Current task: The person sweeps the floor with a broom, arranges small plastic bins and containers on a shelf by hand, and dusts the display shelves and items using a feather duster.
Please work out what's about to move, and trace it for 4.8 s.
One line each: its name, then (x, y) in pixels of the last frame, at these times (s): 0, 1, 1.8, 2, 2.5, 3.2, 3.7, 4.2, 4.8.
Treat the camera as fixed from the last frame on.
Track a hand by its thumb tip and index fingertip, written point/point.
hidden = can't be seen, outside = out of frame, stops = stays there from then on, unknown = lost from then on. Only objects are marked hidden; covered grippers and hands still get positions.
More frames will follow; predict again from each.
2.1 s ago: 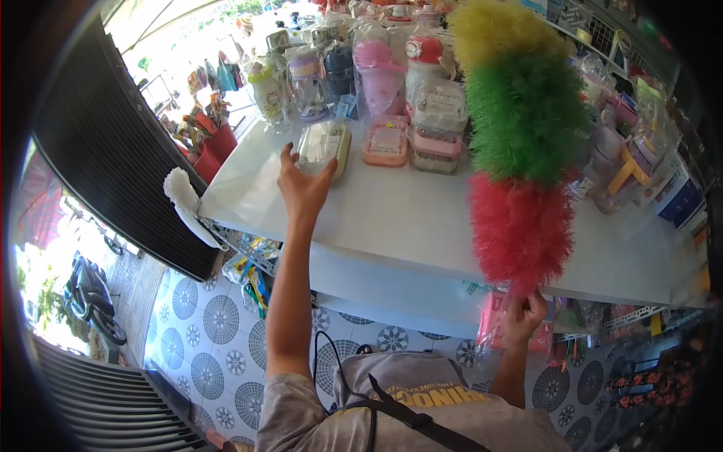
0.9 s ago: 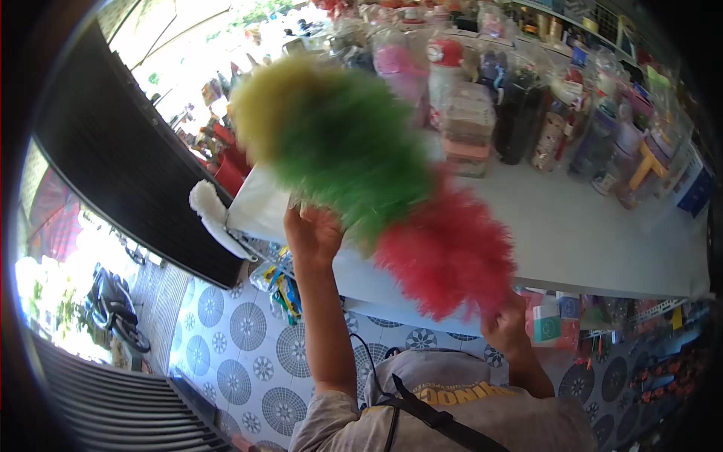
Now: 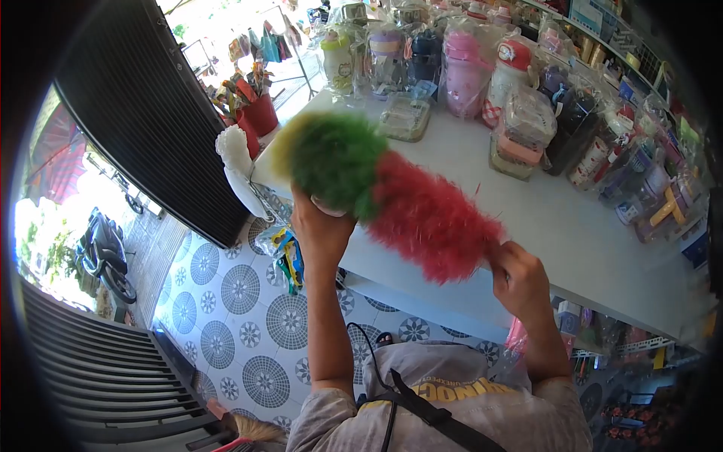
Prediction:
yellow, green and red feather duster: (378, 186) (378, 177) (499, 144) (568, 159) (613, 199) (624, 209) (362, 174) (284, 222) (284, 204)
wrapped pink lunch box: (330, 203) (337, 206) (373, 131) (396, 100) (413, 96) (404, 101) stops
wrapped whitish lunch box: (528, 116) (528, 116) (528, 116) (528, 116) (528, 116) (523, 90) (297, 195) (235, 256) (233, 237)
left hand: (364, 202)/(303, 165) (364, 217)/(315, 195) (370, 143)/(340, 135) (398, 102)/(370, 99) (408, 88)/(361, 90) (545, 119)/(478, 65) (268, 216)/(305, 191) (247, 250)/(221, 238) (214, 263)/(232, 233)
right hand: (498, 261)/(492, 248) (491, 263)/(490, 254) (533, 277)/(533, 274) (555, 290)/(556, 282) (570, 310)/(574, 301) (572, 311)/(576, 305) (475, 276)/(470, 267) (417, 294)/(413, 288) (377, 311)/(371, 305)

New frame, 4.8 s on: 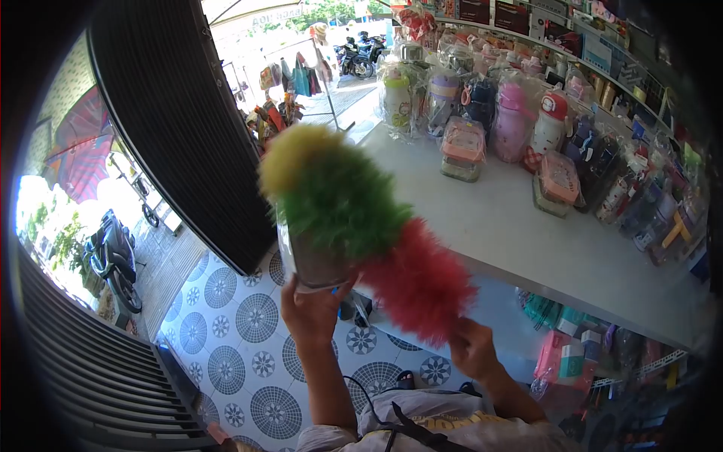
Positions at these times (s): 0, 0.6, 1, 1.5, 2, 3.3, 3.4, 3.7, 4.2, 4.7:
yellow, green and red feather duster: (364, 228) (339, 256) (359, 247) (381, 231) (362, 217) (597, 205) (606, 217) (619, 246) (616, 243) (628, 252)
wrapped whitish lunch box: (313, 254) (292, 277) (323, 270) (324, 258) (329, 254) (463, 124) (478, 127) (514, 169) (508, 166) (499, 171)
left hand: (293, 279)/(313, 250) (275, 280)/(290, 260) (305, 270)/(310, 252) (327, 267)/(327, 256) (361, 276)/(344, 249) (463, 115)/(459, 118) (480, 117)/(473, 121) (519, 157)/(504, 154) (522, 192)/(513, 168) (563, 190)/(548, 155)
right hand: (451, 333)/(446, 327) (437, 342)/(432, 335) (436, 347)/(435, 341) (444, 334)/(444, 328) (458, 304)/(455, 296) (572, 317)/(572, 312) (575, 324)/(574, 321) (568, 342)/(568, 341) (565, 339)/(568, 337) (578, 344)/(586, 335)

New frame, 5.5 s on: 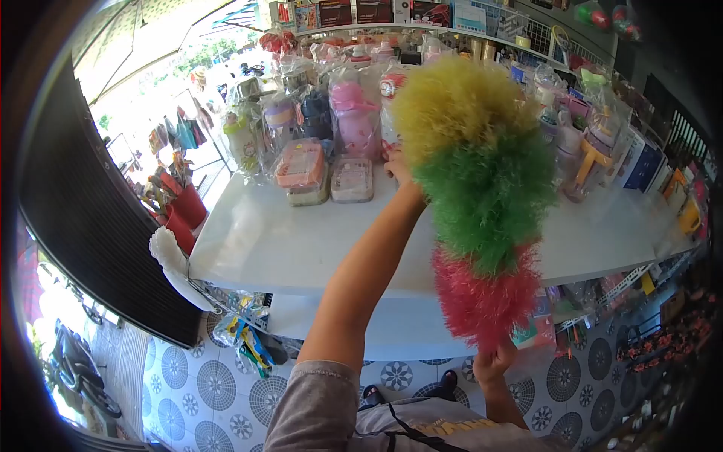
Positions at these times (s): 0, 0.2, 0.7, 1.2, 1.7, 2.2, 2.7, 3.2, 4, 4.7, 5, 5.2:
yellow, green and red feather duster: (480, 209) (489, 219) (266, 250) (240, 277) (233, 305) (241, 242) (250, 249) (243, 276) (251, 296) (264, 268) (261, 281) (292, 250)
wrapped pink lunch box: (406, 149) (401, 146) (220, 288) (204, 305) (220, 307) (235, 309) (226, 319) (212, 319) (232, 319) (249, 319) (254, 304) (258, 294)
left hand: (443, 163)/(408, 129) (422, 159)/(373, 133) (191, 307)/(208, 276) (183, 327)/(193, 299) (211, 334)/(206, 313) (199, 321)/(216, 303) (199, 331)/(203, 316) (194, 337)/(197, 315) (214, 331)/(214, 315) (240, 324)/(239, 310) (235, 317)/(245, 303) (233, 314)/(244, 299)
right hand: (484, 334)/(487, 324) (484, 338)/(486, 330) (367, 343)/(362, 339) (342, 335)/(338, 335) (364, 345)/(350, 339) (346, 326)/(338, 319) (339, 335)/(336, 331) (337, 352)/(332, 347) (349, 360)/(343, 356) (353, 345)/(352, 343) (359, 352)/(356, 349) (370, 341)/(369, 337)

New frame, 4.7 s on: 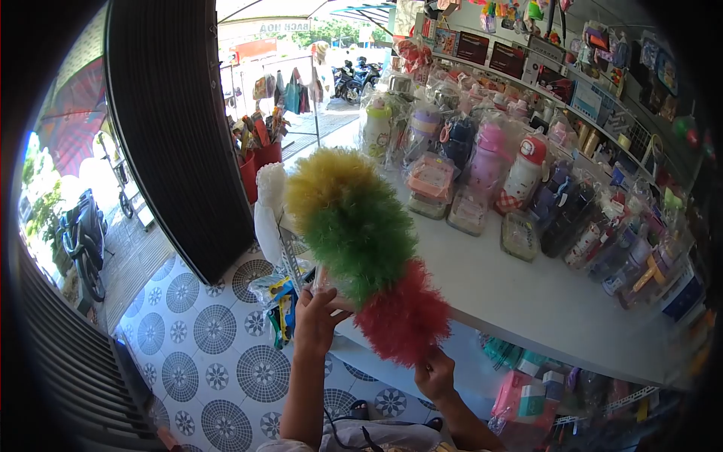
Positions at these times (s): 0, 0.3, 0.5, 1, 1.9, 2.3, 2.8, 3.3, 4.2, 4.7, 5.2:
yellow, green and red feather duster: (367, 251) (360, 261) (403, 247) (387, 268) (584, 286) (588, 281) (596, 278) (481, 246) (418, 247) (423, 264) (418, 240)
wrapped pink lunch box: (329, 289) (340, 278) (348, 271) (323, 268) (480, 195) (482, 196) (475, 194) stops
wrapped pale green lunch box: (520, 236) (520, 236) (520, 236) (520, 236) (520, 236) (520, 236) (515, 235) (451, 251) (359, 254) (363, 252) (371, 266)
left hand: (328, 291)/(325, 277) (324, 281)/(337, 273) (321, 278)/(336, 270) (353, 276)/(331, 251) (500, 192)/(489, 179) (510, 203)/(504, 181) (522, 247)/(499, 210) (447, 234)/(466, 225) (318, 254)/(363, 233) (332, 261)/(363, 245) (354, 269)/(357, 251)
right hand: (416, 355)/(417, 352) (420, 362)/(419, 358) (435, 356)/(436, 352) (444, 370)/(443, 366) (546, 380)/(552, 371) (550, 374)/(562, 363) (557, 371)/(565, 359) (523, 351)/(523, 345) (471, 370)/(471, 364) (466, 367)/(468, 361) (469, 350)/(469, 346)

